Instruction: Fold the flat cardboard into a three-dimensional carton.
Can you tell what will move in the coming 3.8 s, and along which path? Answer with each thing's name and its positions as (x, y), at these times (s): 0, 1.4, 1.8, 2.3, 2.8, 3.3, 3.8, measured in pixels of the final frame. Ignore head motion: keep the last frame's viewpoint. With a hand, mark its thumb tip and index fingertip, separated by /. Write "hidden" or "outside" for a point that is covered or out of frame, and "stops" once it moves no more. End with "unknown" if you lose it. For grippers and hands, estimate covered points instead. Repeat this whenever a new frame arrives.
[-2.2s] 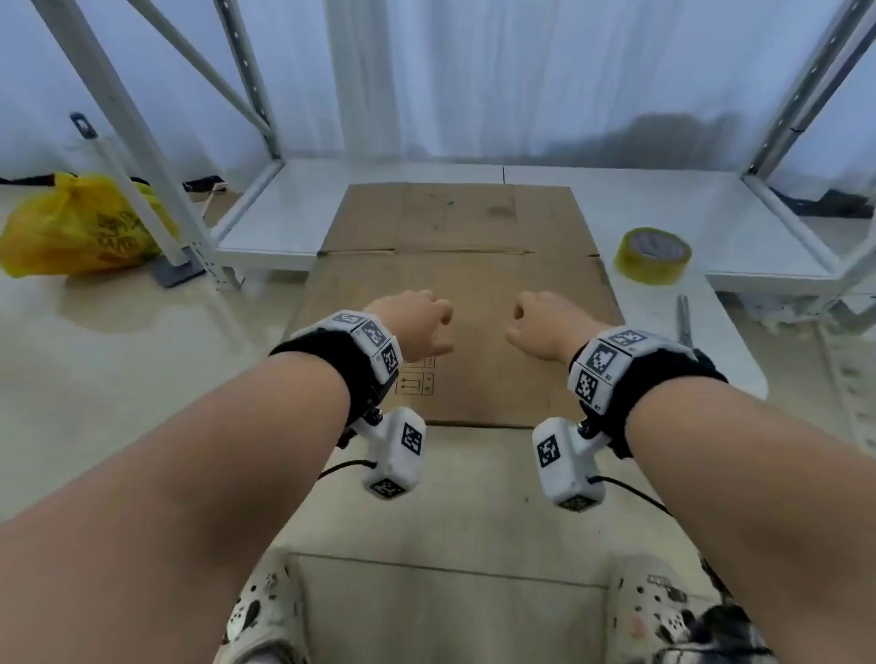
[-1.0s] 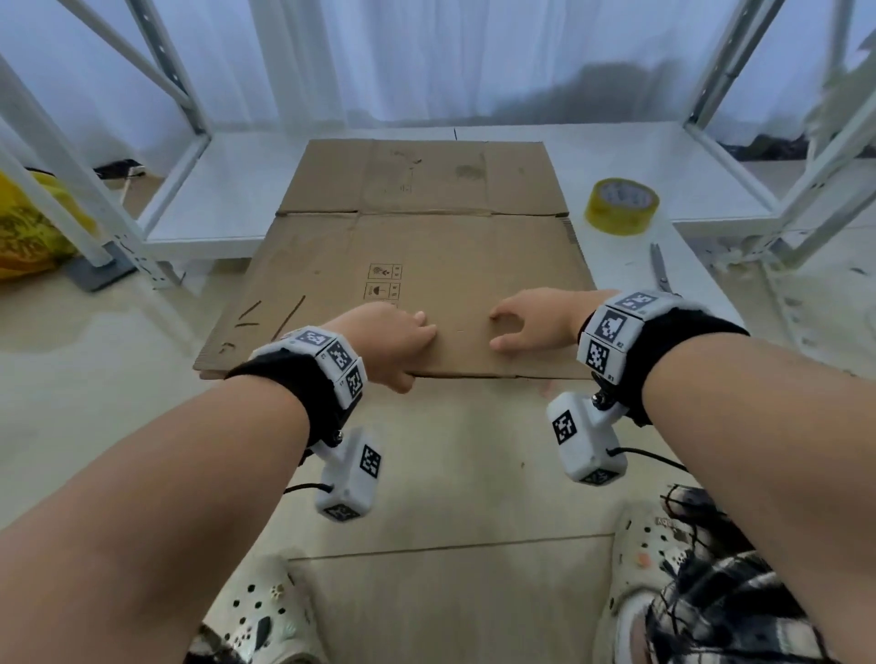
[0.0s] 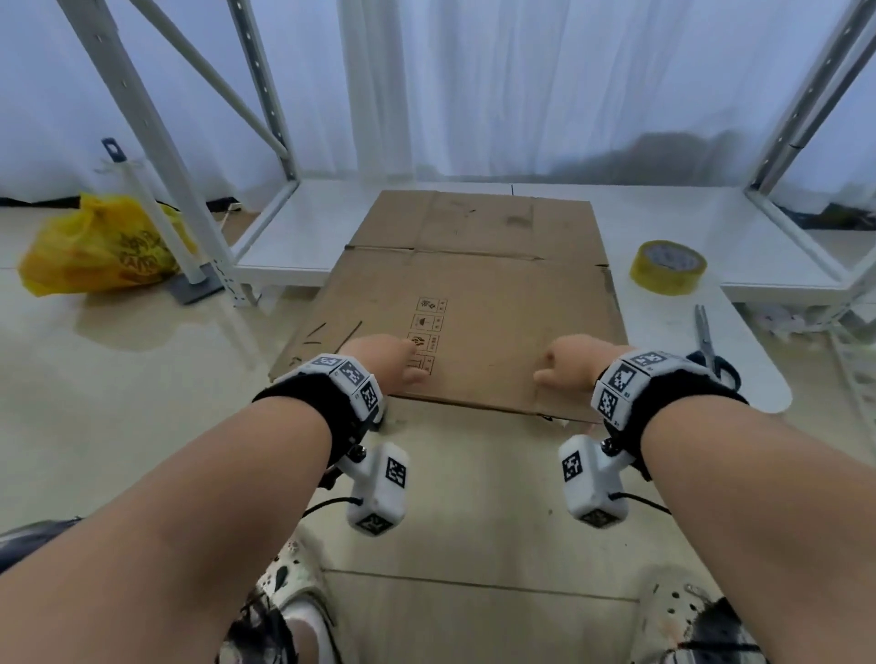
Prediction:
large brown cardboard carton: (465, 298) (479, 226) (446, 240) (426, 228) (479, 213) (450, 59) (377, 13)
left hand: (425, 371)/(409, 355) (493, 284)/(496, 244) (468, 270)/(472, 261) (456, 260)/(438, 267) (459, 220)/(450, 221) outside outside
right hand: (534, 376)/(552, 371) (574, 211)/(565, 205) (561, 248)/(561, 240) (572, 182)/(546, 220) (535, 223)/(533, 208) (565, 1)/outside outside

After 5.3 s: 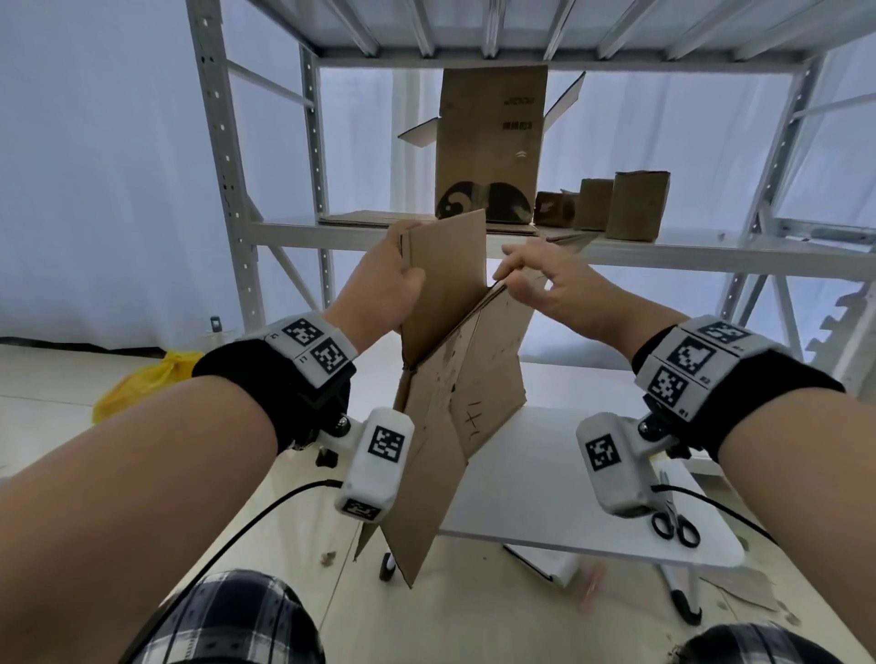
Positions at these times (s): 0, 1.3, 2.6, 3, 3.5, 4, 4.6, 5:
large brown cardboard carton: (452, 376) (467, 426) (459, 447) (456, 440) (467, 440) (469, 427) (480, 462) (426, 413)
left hand: (416, 263)/(427, 226) (387, 263)/(377, 236) (363, 330)/(362, 313) (354, 335)/(343, 312) (456, 334)/(435, 333) (436, 337)/(411, 333) (508, 450)/(497, 415) (518, 399)/(503, 371)
right hand: (505, 265)/(491, 284) (511, 313)/(529, 312) (469, 341)/(488, 330) (475, 340)/(505, 334) (479, 325)/(505, 337) (578, 319)/(588, 341) (594, 359)/(592, 337) (559, 353)/(553, 354)

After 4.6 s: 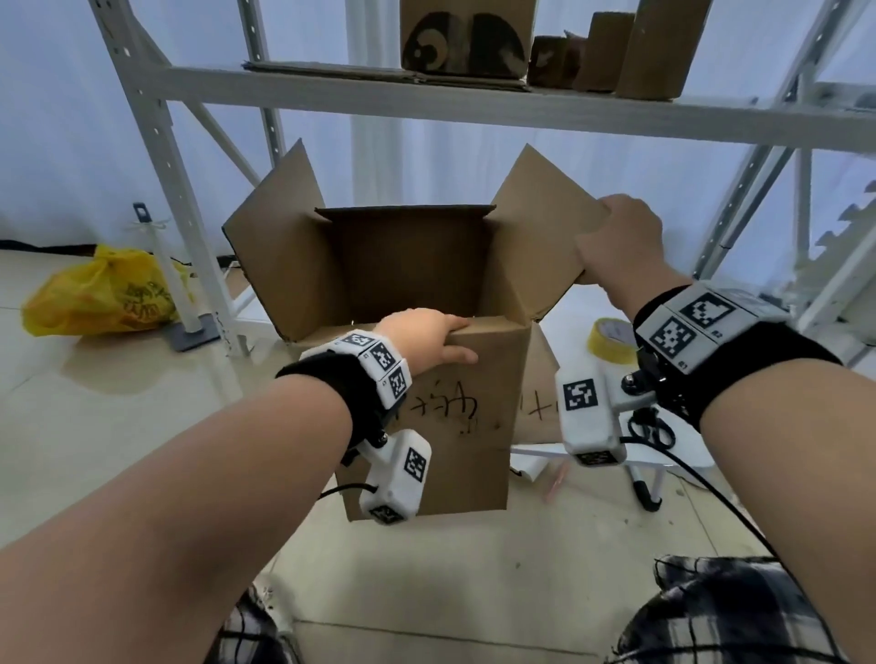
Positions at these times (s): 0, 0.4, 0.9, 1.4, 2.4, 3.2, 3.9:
large brown cardboard carton: (445, 370) (375, 312) (363, 289) (402, 249) (418, 260) (437, 332) (397, 326)
left hand: (477, 355)/(468, 315) (492, 295)/(474, 261) (387, 157)/(423, 105) (314, 156)/(366, 119) (308, 162)/(333, 166) (355, 270)/(347, 156) (271, 275)/(293, 270)
right hand: (591, 244)/(590, 216) (547, 233)/(540, 233) (519, 132)/(566, 25) (522, 149)/(500, 134) (531, 183)/(511, 197) (492, 265)/(525, 285) (433, 337)/(436, 281)

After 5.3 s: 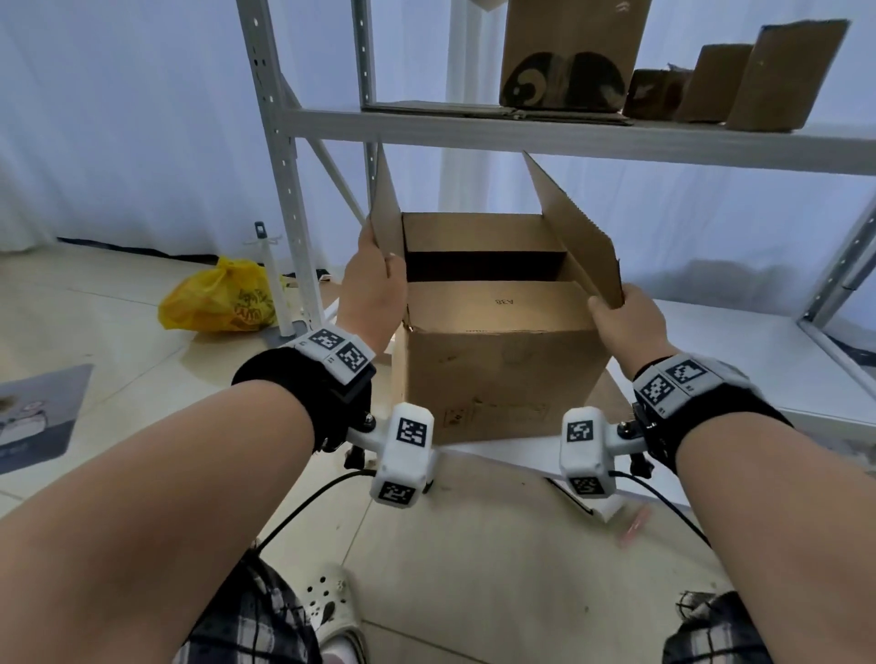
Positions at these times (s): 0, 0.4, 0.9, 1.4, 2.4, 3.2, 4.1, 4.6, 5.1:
large brown cardboard carton: (500, 342) (519, 320) (529, 333) (522, 329) (502, 330) (489, 324) (481, 320) (480, 336) (418, 280)
left hand: (386, 256)/(372, 219) (443, 215)/(457, 183) (519, 300)/(521, 287) (493, 300)/(463, 280) (458, 286)/(437, 279) (466, 292)/(444, 277) (443, 274)/(400, 263) (409, 275)/(371, 274) (360, 163)/(317, 163)
right hand: (596, 296)/(600, 298) (642, 239)/(630, 237) (610, 294)/(611, 279) (571, 297)/(569, 291) (555, 313)/(573, 298) (563, 273)/(579, 262) (538, 253)/(559, 247) (540, 254)/(563, 253) (546, 211)/(553, 231)

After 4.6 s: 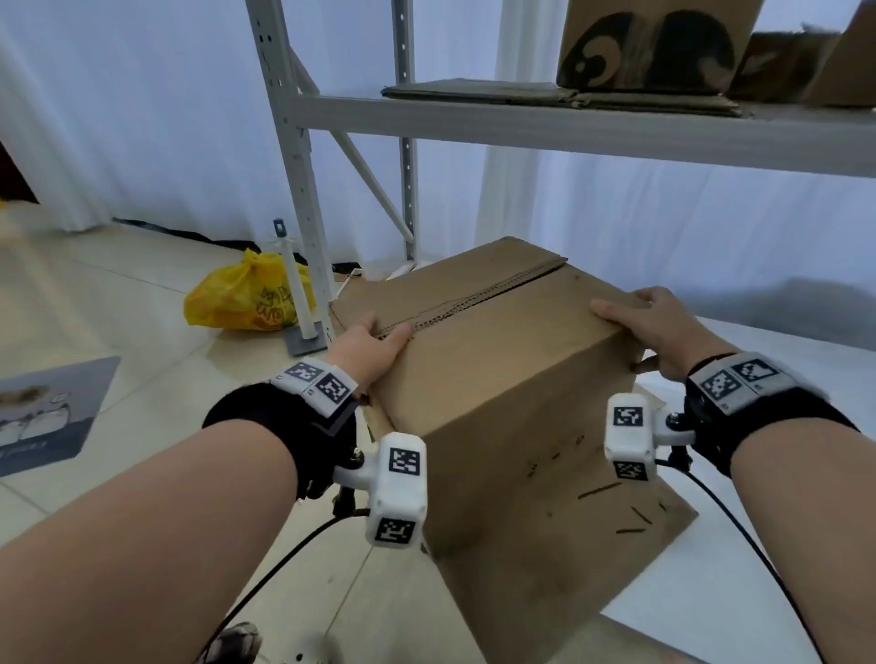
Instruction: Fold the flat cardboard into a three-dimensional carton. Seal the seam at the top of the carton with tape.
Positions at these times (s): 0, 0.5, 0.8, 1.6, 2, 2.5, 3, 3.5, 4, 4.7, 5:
large brown cardboard carton: (500, 404) (397, 367) (474, 393) (558, 497) (569, 456) (562, 486) (621, 402) (641, 395) (609, 454) (615, 455) (627, 437)
left hand: (411, 322)/(368, 311) (307, 201)/(261, 192) (408, 207)/(362, 175) (502, 375)/(452, 332) (516, 323)/(487, 308) (486, 362)/(454, 336) (481, 159)/(429, 180) (561, 236)/(491, 205) (563, 327)/(512, 303) (651, 331)/(611, 303) outside/(854, 395)
right hand: (591, 300)/(624, 295) (602, 272)/(611, 297) (738, 316)/(746, 351) (728, 423)/(777, 438) (743, 378)/(770, 360) (704, 396)/(716, 410) outside outside (758, 373)/(782, 358) (862, 421)/(857, 407) outside

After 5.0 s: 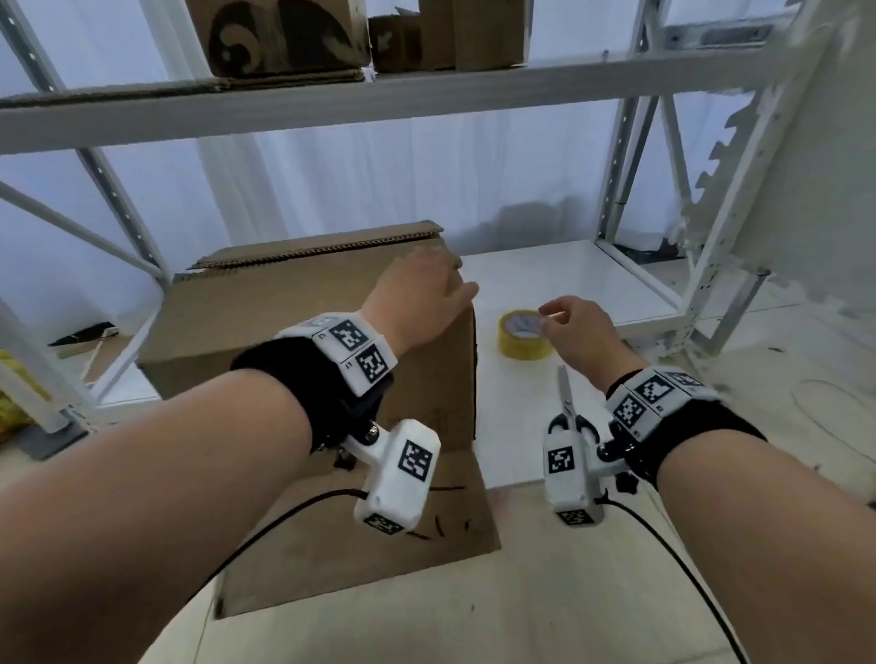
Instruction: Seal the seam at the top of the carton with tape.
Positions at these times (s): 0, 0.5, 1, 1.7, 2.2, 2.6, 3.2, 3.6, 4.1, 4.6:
yellow tape roll: (524, 334) (524, 334) (537, 329) (567, 314) (592, 294) (605, 295) (397, 317) (220, 264) (195, 227) (216, 218)
left hand: (474, 281)/(459, 261) (540, 362)/(551, 329) (539, 364)/(543, 330) (543, 339)/(552, 323) (551, 323)/(568, 304) (588, 297)/(573, 286) (372, 225)/(364, 227) (165, 158)/(169, 178) (147, 191)/(151, 201) (167, 183)/(164, 202)
right hand: (541, 318)/(538, 311) (638, 351)/(621, 345) (611, 340)/(597, 335) (607, 330)/(631, 303) (622, 308)/(629, 300) (627, 238)/(625, 241) (381, 207)/(379, 217) (176, 147)/(237, 112) (166, 209)/(169, 163) (178, 193)/(176, 164)

